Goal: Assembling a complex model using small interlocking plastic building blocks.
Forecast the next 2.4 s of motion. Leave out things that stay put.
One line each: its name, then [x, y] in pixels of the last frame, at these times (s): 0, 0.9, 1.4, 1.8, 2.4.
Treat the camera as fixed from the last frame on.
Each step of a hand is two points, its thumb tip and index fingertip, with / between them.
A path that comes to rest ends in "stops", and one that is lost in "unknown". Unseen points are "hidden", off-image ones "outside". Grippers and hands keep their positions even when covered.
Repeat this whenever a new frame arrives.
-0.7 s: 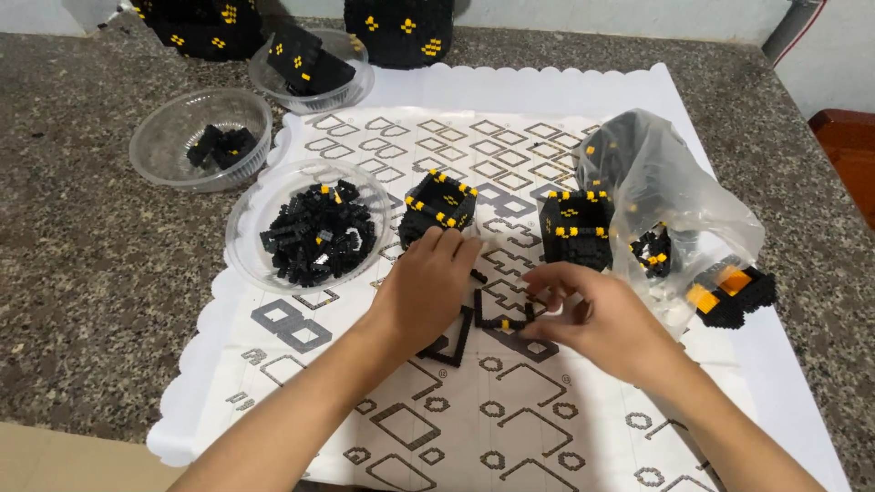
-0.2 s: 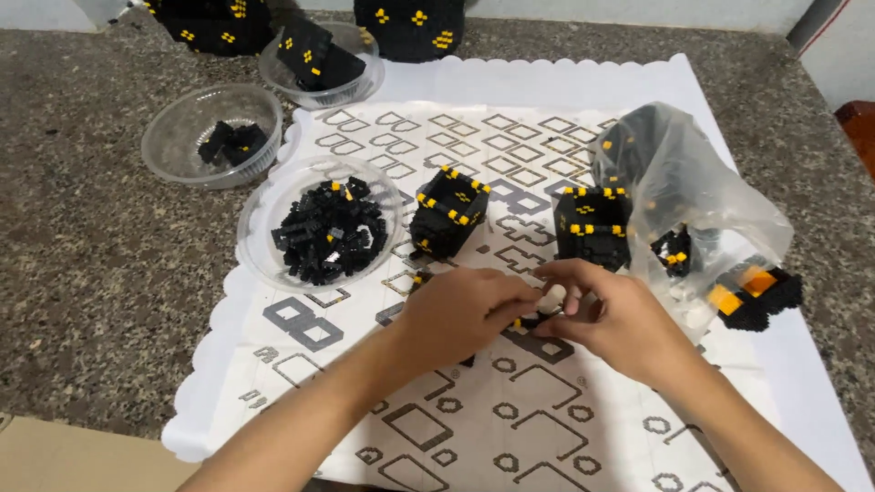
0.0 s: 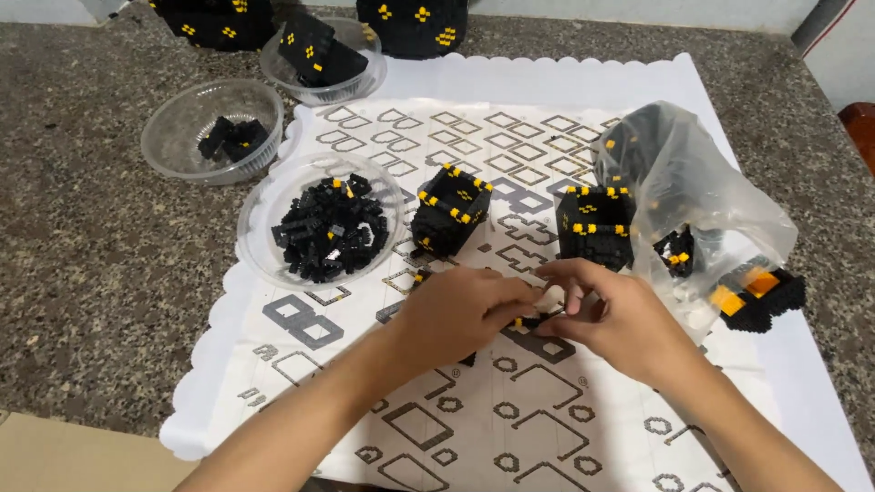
small translucent white plastic tool: [550, 298] [526, 270] [524, 272] [566, 286] [519, 244]
left hand: [526, 300]/[534, 296] [501, 273]/[515, 267] [498, 278]/[511, 266] [539, 293]/[555, 282] [483, 262]/[505, 252]
right hand: [541, 329]/[542, 275] [555, 329]/[553, 283] stops

